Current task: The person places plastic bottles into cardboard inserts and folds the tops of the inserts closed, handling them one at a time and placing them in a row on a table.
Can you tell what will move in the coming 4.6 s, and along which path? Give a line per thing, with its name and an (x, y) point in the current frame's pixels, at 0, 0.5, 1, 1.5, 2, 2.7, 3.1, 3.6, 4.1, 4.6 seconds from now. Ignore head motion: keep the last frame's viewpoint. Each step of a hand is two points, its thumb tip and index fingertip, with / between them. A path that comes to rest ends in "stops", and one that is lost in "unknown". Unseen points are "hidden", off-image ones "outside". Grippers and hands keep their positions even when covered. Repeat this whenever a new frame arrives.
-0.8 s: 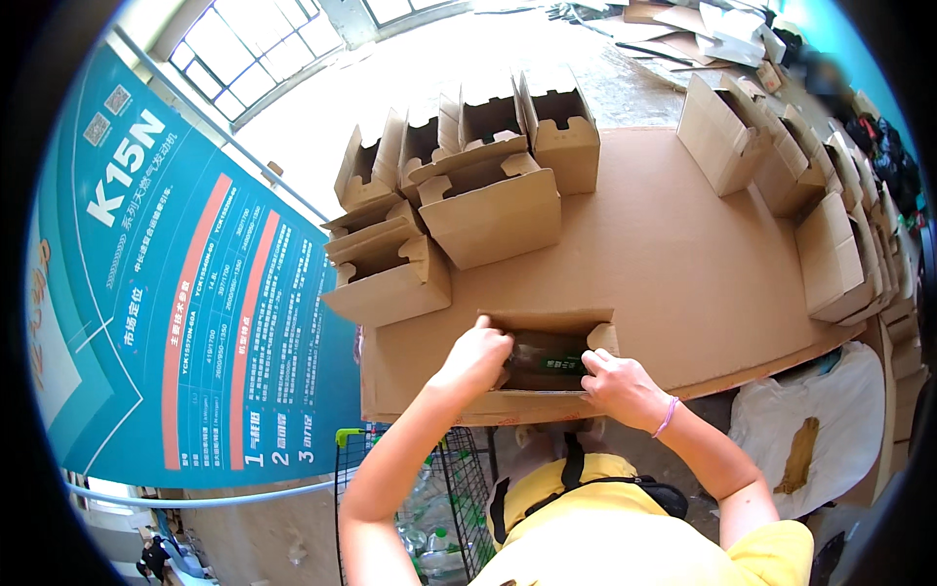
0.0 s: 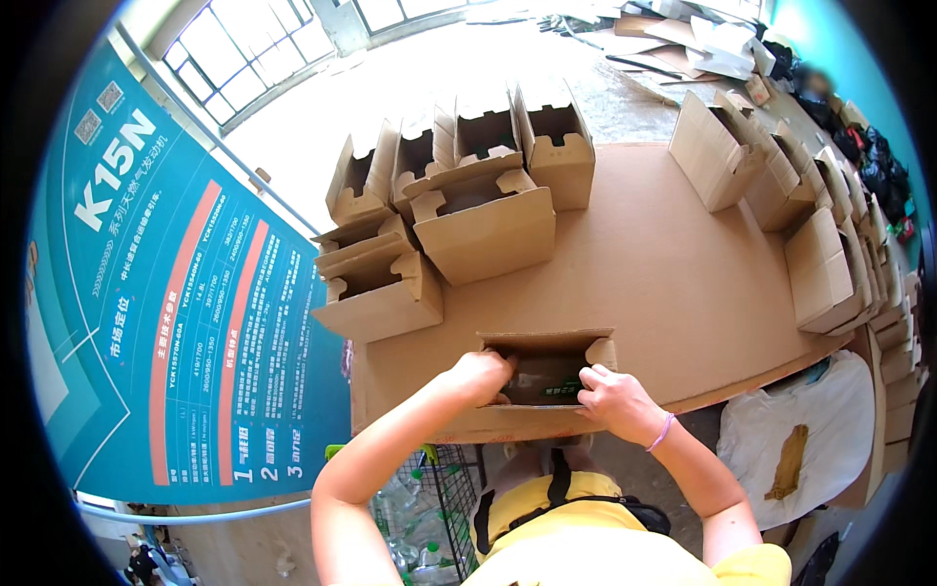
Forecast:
brown cardboard box insert: (545, 381) (543, 376) (543, 371) (555, 368) (425, 356) (389, 348) (384, 342) stops
brown cardboard box insert: (823, 272) (823, 272) (823, 272) (823, 272) (823, 272) (823, 272) (823, 272) (810, 270) (595, 327) (510, 365)
left hand: (503, 404)/(508, 360) (512, 390)/(509, 382) (496, 381)/(473, 322) (518, 405)/(537, 345) (397, 389)/(405, 338) (361, 388)/(356, 343) (359, 393)/(340, 345) (363, 386)/(340, 346) (378, 401)/(354, 362) (393, 509)/(373, 501)
right hand: (582, 413)/(592, 405) (589, 403)/(593, 400) (592, 397)/(602, 358) (590, 377)/(609, 346) (460, 359)/(487, 321) (567, 340)/(573, 313) (819, 287)/(839, 268) (808, 293)/(816, 283) (649, 382)/(639, 372) (590, 406)/(588, 390)

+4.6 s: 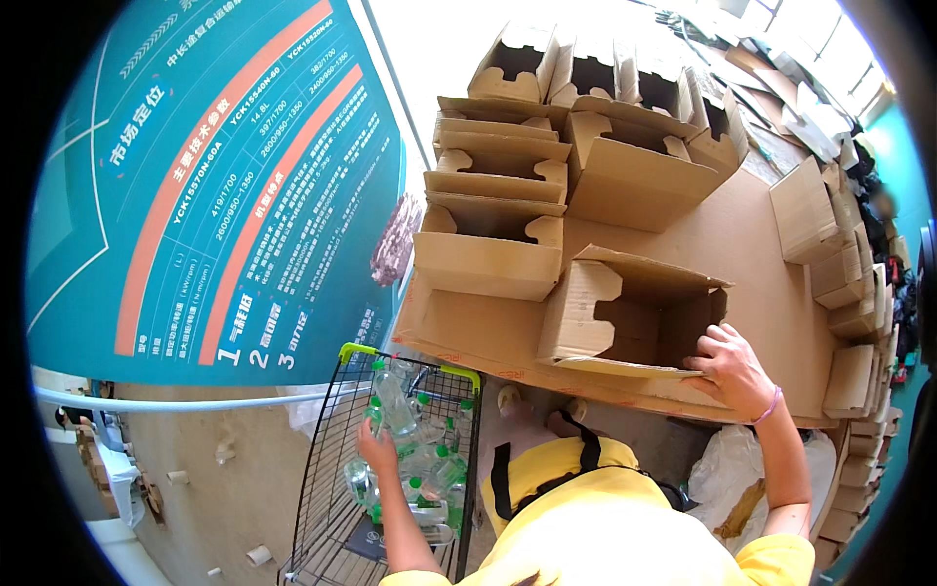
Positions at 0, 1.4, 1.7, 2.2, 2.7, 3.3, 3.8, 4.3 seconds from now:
clear plastic bottle with green cap: hidden (635, 304) (605, 336) (627, 315) stops
clear plastic bottle with green cap: hidden hidden hidden hidden (416, 437) (420, 436) (412, 436) (457, 332)
left hand: (386, 430)/(366, 415) (647, 369)/(633, 242) (591, 358)/(604, 314) (624, 297)/(640, 273) (407, 455)/(394, 443) (437, 459)/(437, 448) (421, 454)/(399, 436) (465, 409)/(375, 335)
right hand: (689, 384)/(691, 368) (660, 381)/(676, 369) (646, 383)/(661, 379) (661, 376)/(680, 372) (674, 371)/(693, 363) (679, 376)/(693, 365) (669, 375)/(687, 369) (656, 372)/(671, 364)

